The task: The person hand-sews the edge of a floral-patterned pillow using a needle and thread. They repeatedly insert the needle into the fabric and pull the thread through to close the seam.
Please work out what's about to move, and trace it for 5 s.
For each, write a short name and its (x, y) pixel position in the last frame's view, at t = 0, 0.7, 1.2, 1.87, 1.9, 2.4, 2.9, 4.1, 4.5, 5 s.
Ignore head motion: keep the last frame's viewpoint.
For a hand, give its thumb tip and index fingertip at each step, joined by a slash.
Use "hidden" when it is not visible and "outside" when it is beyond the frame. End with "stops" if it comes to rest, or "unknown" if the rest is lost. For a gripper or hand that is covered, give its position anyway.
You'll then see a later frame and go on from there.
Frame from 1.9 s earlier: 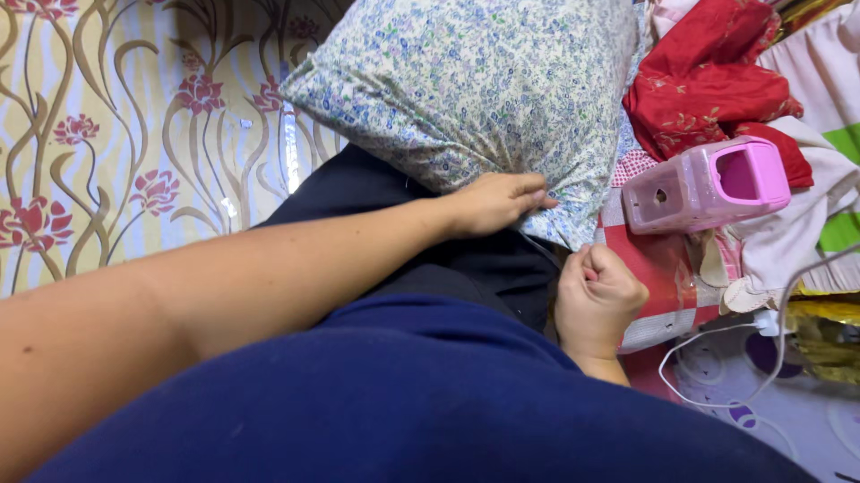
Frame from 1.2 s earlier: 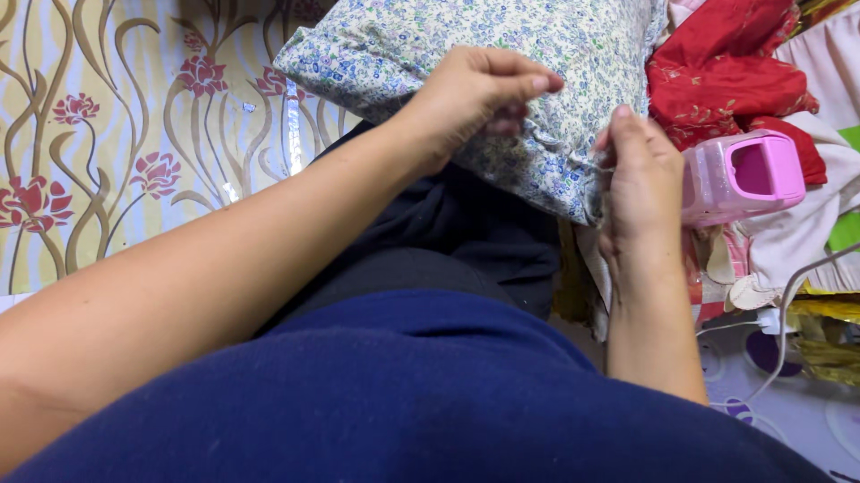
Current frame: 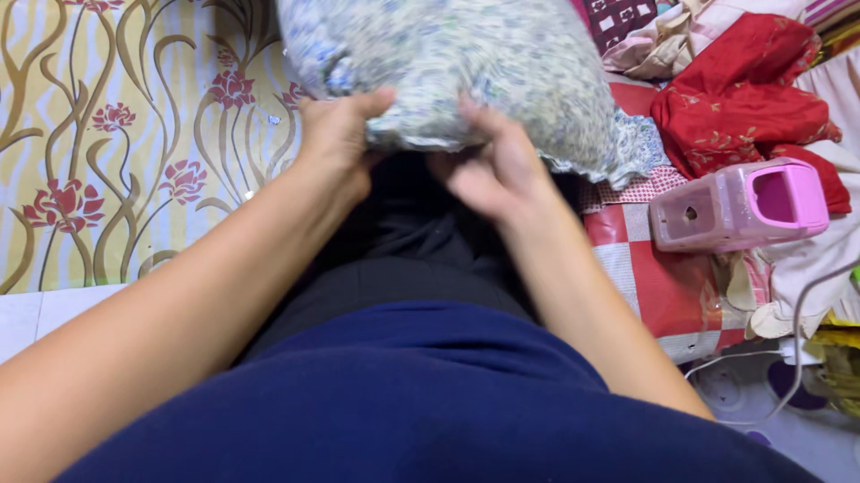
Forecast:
blue floral pillow: (450, 60) (447, 85) (436, 104) (438, 97) (438, 97) (705, 97) (677, 102) (661, 114) (667, 113) (670, 114)
left hand: (393, 88)/(367, 72) (284, 119)/(290, 89) (279, 99)/(293, 67) (272, 109)/(288, 77) (272, 109)/(288, 77) unknown
right hand: (475, 108)/(453, 103) (674, 115)/(637, 102) (664, 193)/(648, 199) (654, 221)/(632, 209) (654, 217)/(632, 205) (795, 154)/(751, 124) (569, 155)/(566, 147) (531, 194)/(553, 172) (535, 194)/(556, 169) (555, 176)/(553, 173)

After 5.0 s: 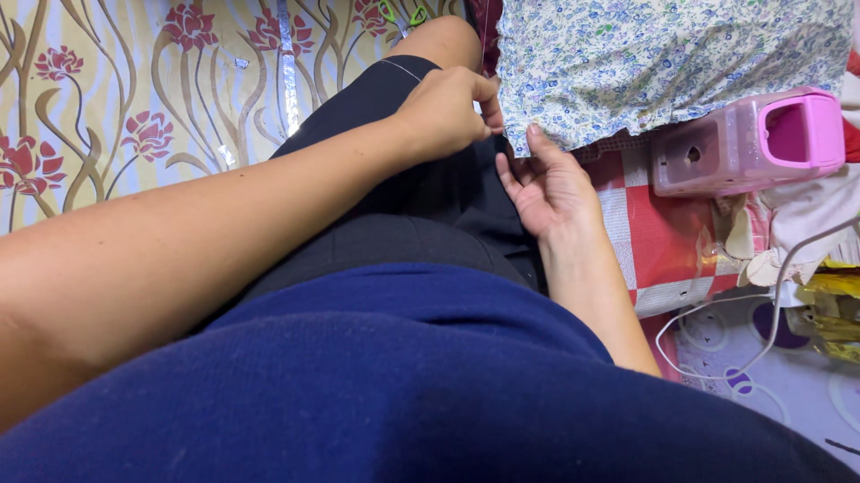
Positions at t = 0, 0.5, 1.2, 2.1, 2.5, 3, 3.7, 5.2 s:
blue floral pillow: (658, 56) (652, 55) (655, 53) (651, 50) (651, 50) (650, 52) (656, 52) outside
sewing needle with white thread: (497, 123) (507, 131) (520, 137) (519, 125) (512, 133) (526, 131) (522, 136) (558, 105)
left hand: (484, 133)/(489, 124) (493, 134)/(499, 125) (507, 137)/(506, 125) (506, 127)/(509, 117) (495, 127)/(505, 126) (506, 124)/(512, 120) (511, 138)/(514, 129) (537, 94)/(536, 81)
right hand: (534, 129)/(532, 127) (520, 135)/(524, 124) (522, 138)/(544, 116) (538, 125)/(530, 128) (536, 139)/(546, 127) (532, 138)/(550, 114) (561, 129)/(550, 128) (563, 106)/(578, 97)

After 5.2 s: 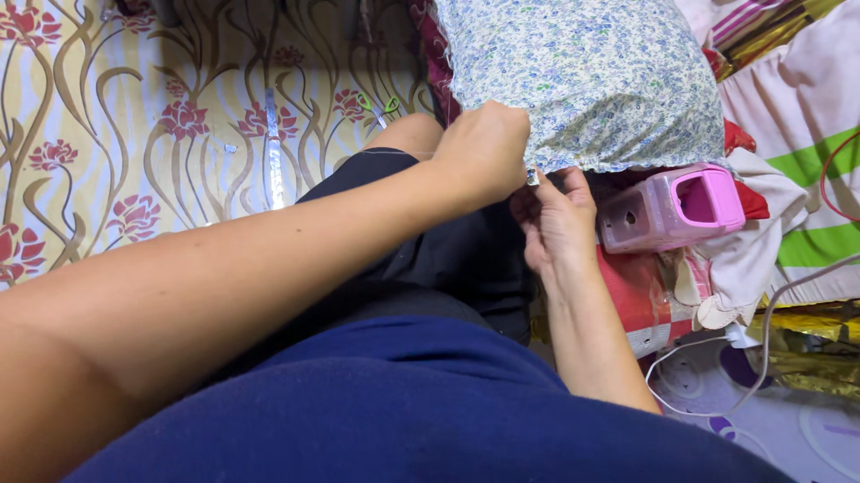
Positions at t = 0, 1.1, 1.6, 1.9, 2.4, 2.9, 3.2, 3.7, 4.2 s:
blue floral pillow: (587, 78) (587, 113) (591, 113) (591, 109) (593, 112) (596, 112) (598, 113) (599, 114) (591, 114)
left hand: (508, 160)/(507, 149) (503, 168)/(506, 166) (495, 163)/(498, 161) (511, 162)/(515, 157) (503, 169)/(509, 167) (513, 146)/(525, 120) (554, 155)/(560, 140) (508, 165)/(515, 155) (521, 156)/(533, 136)
right hand: (534, 169)/(546, 160) (536, 171)/(536, 166) (551, 173)/(563, 170) (539, 176)/(554, 156) (547, 174)/(548, 172) (550, 174)/(558, 165) (552, 171)/(558, 165) (550, 172)/(557, 158) (546, 177)/(547, 165)

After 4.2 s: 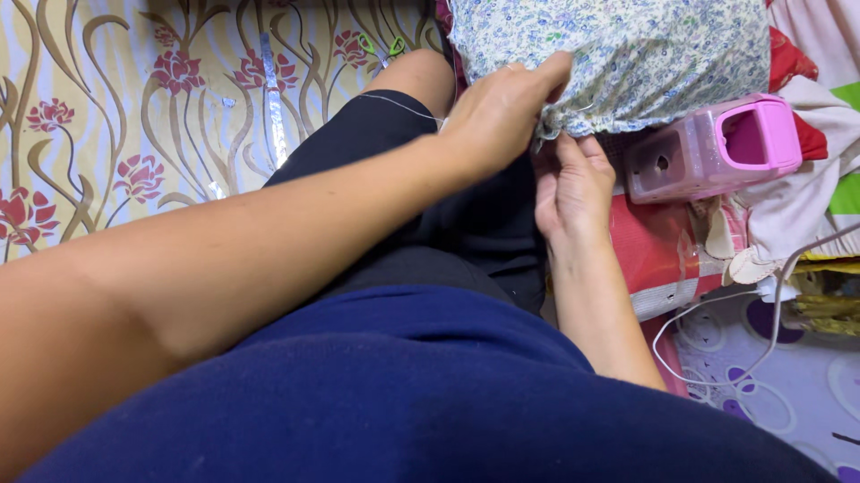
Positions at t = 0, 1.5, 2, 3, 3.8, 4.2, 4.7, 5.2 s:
sewing needle with white thread: (554, 107) (466, 103) (458, 102) (498, 106) (488, 107) (481, 115) (514, 126) (524, 84)
left hand: (535, 108)/(549, 84) (453, 102)/(441, 97) (454, 114)/(445, 115) (484, 120)/(481, 102) (473, 110)/(471, 109) (472, 128)/(458, 119) (498, 143)/(495, 135) (517, 81)/(511, 91)
right hand: (562, 131)/(563, 119) (470, 102)/(458, 123) (516, 98)/(517, 109) (526, 75)/(519, 82) (511, 85)/(496, 96) (487, 107)/(485, 120) (516, 132)/(527, 131) (531, 87)/(533, 84)

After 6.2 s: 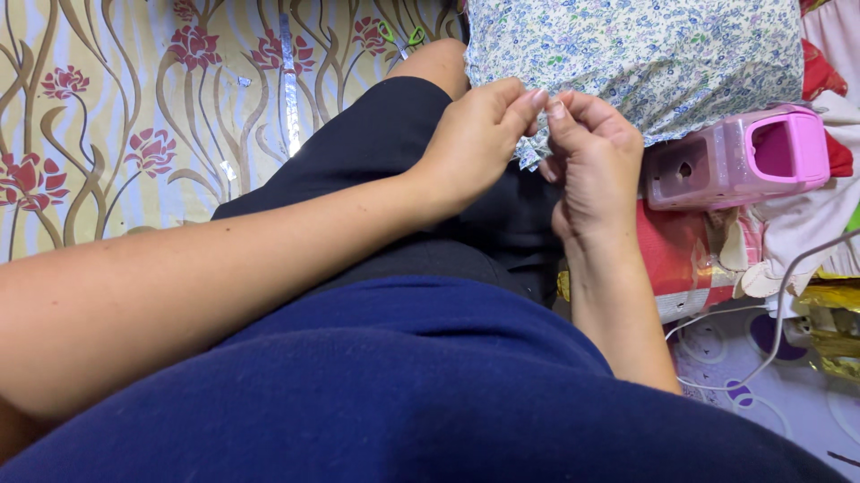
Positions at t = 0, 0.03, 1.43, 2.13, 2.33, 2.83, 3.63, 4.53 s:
blue floral pillow: (632, 62) (632, 62) (635, 70) (639, 69) (642, 66) (641, 56) (641, 45) (643, 64)
sewing needle with white thread: (548, 99) (549, 98) (537, 142) (566, 124) (568, 123) (575, 123) (584, 121) (561, 115)
left hand: (542, 91)/(527, 124) (540, 91)/(527, 122) (528, 143)/(528, 129) (553, 114)/(560, 104) (581, 123)/(591, 100) (596, 116)/(605, 102) (567, 111)/(573, 98) (545, 105)/(547, 99)
right hand: (556, 100)/(549, 101) (556, 102)/(551, 103) (567, 133)/(566, 137) (573, 141)/(576, 133) (564, 142)/(571, 127) (562, 128)/(570, 116) (565, 122)/(563, 115) (566, 127)/(570, 129)

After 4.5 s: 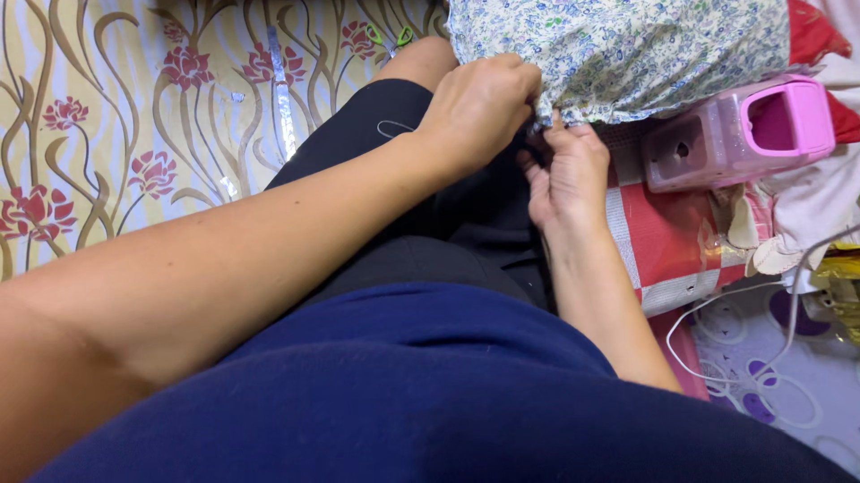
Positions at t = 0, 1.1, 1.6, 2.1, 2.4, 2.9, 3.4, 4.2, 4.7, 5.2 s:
blue floral pillow: (618, 48) (611, 47) (594, 53) (600, 65) (587, 61) (581, 62) (586, 65) (590, 67) stops
sewing needle with white thread: (540, 107) (588, 96) (557, 83) (525, 70) (505, 61) (503, 143) (518, 154) (516, 149) (554, 117) hidden
left hand: (523, 99)/(524, 93) (582, 87)/(583, 80) (633, 65)/(631, 66) outside/(658, 8) (503, 81)/(503, 98) (487, 139)/(494, 136) (498, 145)/(495, 135) (500, 151)/(506, 144) (543, 124)/(545, 101) (654, 44)/(644, 31)
right hand: (549, 119)/(553, 120) (540, 111)/(560, 100) (504, 129)/(501, 121) (437, 168)/(452, 147) (522, 159)/(531, 156) (550, 138)/(547, 132) (541, 144)/(544, 138) (550, 131)/(538, 143) (552, 130)/(555, 130) (539, 136)/(535, 131)

